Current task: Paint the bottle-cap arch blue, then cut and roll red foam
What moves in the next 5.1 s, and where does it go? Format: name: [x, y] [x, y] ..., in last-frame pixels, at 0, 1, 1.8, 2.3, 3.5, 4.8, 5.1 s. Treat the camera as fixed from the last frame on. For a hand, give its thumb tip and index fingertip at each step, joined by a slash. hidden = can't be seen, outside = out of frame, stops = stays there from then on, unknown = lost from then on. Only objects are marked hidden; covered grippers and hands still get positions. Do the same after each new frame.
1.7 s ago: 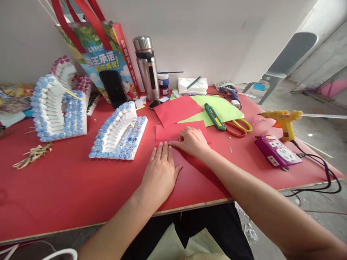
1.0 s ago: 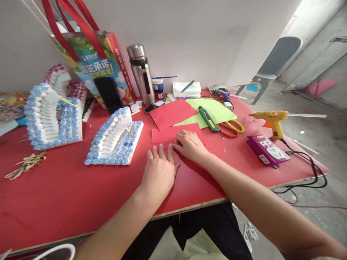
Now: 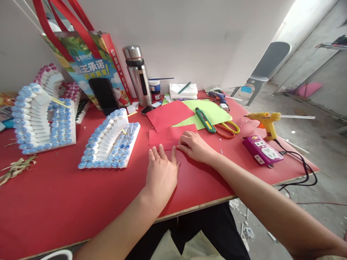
left hand: [176, 162]/[173, 147] [182, 161]/[181, 145] [182, 161]/[179, 145] [182, 161]/[181, 145] [188, 162]/[188, 146] [190, 161]/[191, 144] [190, 161]/[192, 144]
right hand: [177, 145]/[182, 148] [187, 143]/[192, 146] [183, 144]/[188, 148] [184, 144]/[189, 147] [194, 143]/[198, 146] [201, 142]/[203, 144] [202, 140]/[204, 142]

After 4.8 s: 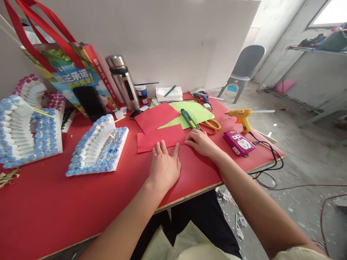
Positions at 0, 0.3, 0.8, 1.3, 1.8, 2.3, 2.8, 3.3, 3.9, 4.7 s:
red foam strip: [162, 139] [161, 139] [161, 139] [160, 139] [160, 139] [159, 137] [157, 136] [155, 135] [154, 137] [156, 143]
left hand: [177, 160]/[177, 143] [177, 159]/[178, 143] [177, 160]/[176, 145] [177, 158]/[169, 144] [155, 163]/[145, 149] [148, 153]/[154, 157] [147, 151]/[152, 155] [146, 151]/[152, 155] [150, 148]/[153, 152] [158, 154]/[158, 159]
right hand: [186, 141]/[188, 143] [187, 139]/[190, 141] [187, 152]/[176, 148] [179, 156]/[174, 147] [179, 155]/[175, 147] [178, 151]/[180, 153] [172, 150]/[172, 152] [168, 145]/[167, 150] [164, 137]/[160, 139] [141, 125]/[137, 122]

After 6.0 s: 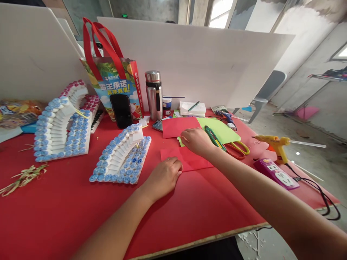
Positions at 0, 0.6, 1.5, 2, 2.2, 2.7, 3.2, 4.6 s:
left hand: [180, 170]/[180, 175] [177, 167]/[179, 170] [177, 164]/[176, 172] [173, 165]/[177, 172] [173, 165]/[177, 173] [171, 167]/[176, 175] [169, 168]/[170, 175] [172, 175]/[169, 178]
right hand: [185, 138]/[185, 141] [194, 168]/[190, 170] [193, 166]/[192, 170] [191, 166]/[188, 170] [192, 166]/[188, 170] [190, 169]/[188, 174] [187, 169]/[188, 173] [181, 172]/[188, 174]

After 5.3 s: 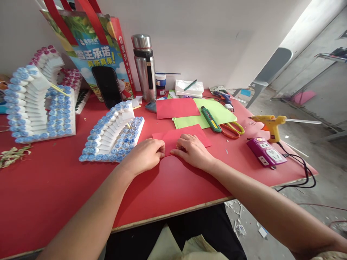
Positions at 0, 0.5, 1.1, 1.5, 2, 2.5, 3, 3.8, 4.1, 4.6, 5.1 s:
left hand: [161, 153]/[161, 158] [160, 157]/[166, 164] [170, 162]/[172, 159] [169, 163]/[173, 158] [170, 162]/[177, 155] [172, 163]/[183, 150] [173, 165]/[185, 152] [174, 164]/[186, 151] [172, 164]/[187, 150] [172, 164]/[187, 150] [173, 162]/[193, 150]
right hand: [172, 151]/[181, 152] [173, 149]/[181, 151] [176, 146]/[182, 150] [199, 149]/[197, 151] [192, 148]/[193, 150] [193, 149]/[195, 153] [192, 150]/[194, 153] [193, 148]/[195, 151] [208, 150]/[206, 152] [204, 149]/[201, 152] [200, 147]/[203, 151]

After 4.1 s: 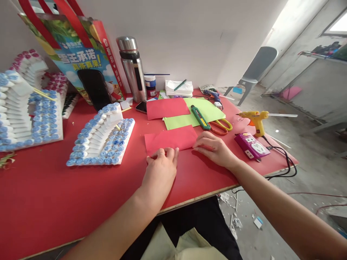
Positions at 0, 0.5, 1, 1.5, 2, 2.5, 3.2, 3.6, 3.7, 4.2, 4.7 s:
left hand: [162, 164]/[178, 149] [162, 163]/[177, 149] [164, 162]/[183, 149] [165, 161]/[185, 147] [165, 161]/[185, 147] [168, 163]/[186, 146] [162, 161]/[176, 149] [155, 161]/[161, 162] [155, 159]/[160, 162] [153, 157]/[159, 163] [157, 154]/[158, 160]
right hand: [196, 147]/[194, 149] [192, 147]/[191, 150] [190, 146]/[192, 149] [189, 144]/[194, 146] [192, 143]/[197, 145] [197, 139]/[202, 143] [191, 162]/[184, 152] [189, 154]/[188, 158] [189, 152]/[187, 155] [192, 147]/[189, 153] [190, 146]/[187, 151]

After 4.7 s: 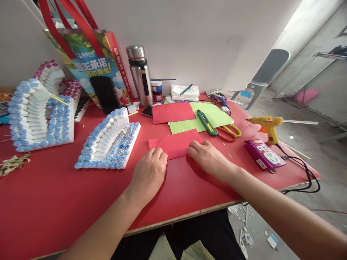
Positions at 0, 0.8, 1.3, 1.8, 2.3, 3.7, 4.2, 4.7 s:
left hand: [161, 159]/[162, 166] [156, 158]/[162, 163] [157, 158]/[161, 163] [156, 158]/[163, 161] [154, 161]/[162, 168] [153, 160]/[161, 165] [152, 157]/[166, 157] [157, 161]/[165, 162]
right hand: [195, 153]/[192, 157] [188, 154]/[190, 155] [188, 152]/[190, 156] [187, 150]/[190, 152] [191, 148]/[192, 153] [199, 149]/[195, 154] [194, 149]/[194, 152] [196, 147]/[194, 152]

